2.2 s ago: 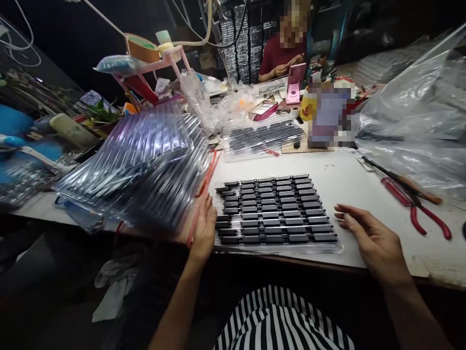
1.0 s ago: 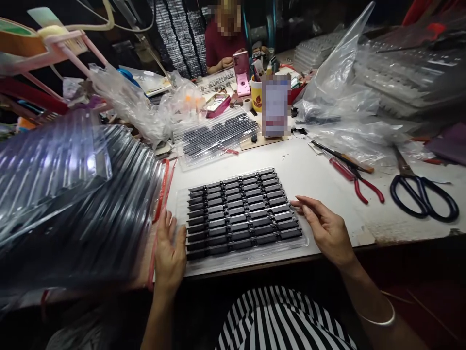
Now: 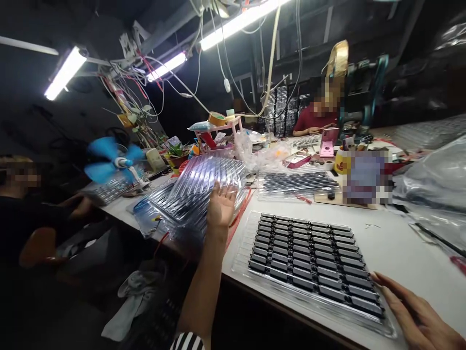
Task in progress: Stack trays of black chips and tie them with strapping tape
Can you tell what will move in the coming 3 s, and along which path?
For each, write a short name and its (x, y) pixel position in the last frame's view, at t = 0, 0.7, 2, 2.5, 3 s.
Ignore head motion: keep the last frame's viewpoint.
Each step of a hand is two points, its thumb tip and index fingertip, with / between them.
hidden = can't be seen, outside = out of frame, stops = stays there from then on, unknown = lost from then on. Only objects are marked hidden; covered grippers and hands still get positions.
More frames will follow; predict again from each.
clear tray of black chips: (309, 262) (308, 268) (315, 312) (328, 280) (313, 268)
clear ribbed plastic tray: (208, 185) (308, 252) (313, 303) (327, 275) (314, 275)
left hand: (218, 184)/(225, 178) (245, 237)/(246, 228) (228, 300)/(247, 268) (240, 246)/(243, 240) unknown

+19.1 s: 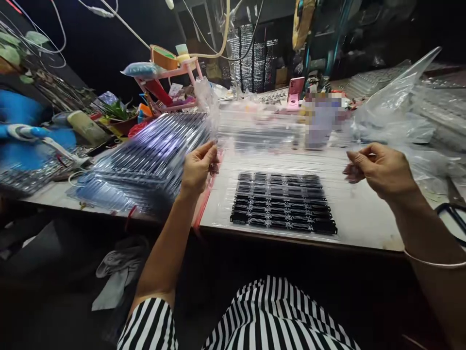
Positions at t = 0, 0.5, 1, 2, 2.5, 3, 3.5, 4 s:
clear ribbed plastic tray: (280, 170) (293, 186) (308, 203) (281, 189) (278, 196) stops
left hand: (220, 147)/(221, 142) (206, 153)/(210, 151) (219, 176)/(226, 169) (276, 228)/(289, 209) (232, 192)/(230, 184) stops

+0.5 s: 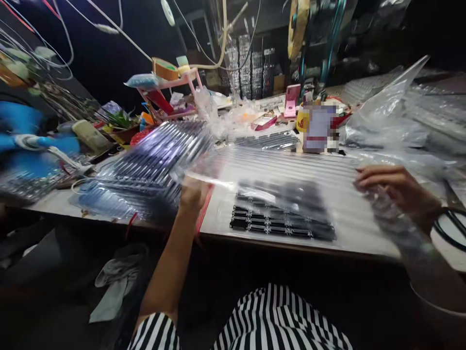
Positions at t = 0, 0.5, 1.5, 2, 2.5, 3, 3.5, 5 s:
clear ribbed plastic tray: (291, 193) (306, 209) (280, 196) (277, 202) (277, 202) stops
left hand: (206, 162)/(210, 159) (218, 183)/(225, 176) (275, 235)/(287, 215) (232, 198)/(230, 190) (229, 198)/(227, 188) (230, 198)/(227, 188) (230, 196)/(229, 187) (266, 206)/(259, 185)

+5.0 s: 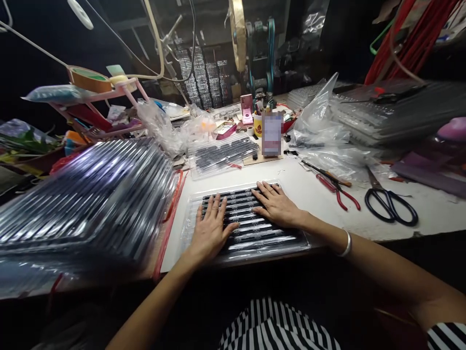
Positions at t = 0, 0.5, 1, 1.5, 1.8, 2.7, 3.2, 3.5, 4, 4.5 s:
clear tray of black chips: (246, 223) (245, 222) (255, 256) (263, 216) (244, 200) (241, 218) stops
clear ribbed plastic tray: (246, 220) (245, 219) (255, 253) (263, 213) (245, 204) (241, 222) (243, 223) (247, 223) (243, 224) (244, 221)
left hand: (234, 223)/(225, 202) (221, 226)/(216, 207) (179, 279)/(193, 254) (173, 229)/(174, 217) (180, 184)/(181, 193) (223, 203)/(222, 191) (223, 204)/(215, 195) (226, 218)/(220, 198) (254, 208)/(245, 189) (259, 204)/(252, 188)
right hand: (253, 209)/(252, 190) (256, 213)/(253, 194) (323, 253)/(298, 232) (308, 205)/(302, 202) (281, 177)/(290, 186) (246, 206)/(242, 191) (247, 215)/(243, 194) (269, 202)/(265, 189) (265, 208)/(266, 189) (270, 207)/(268, 191)

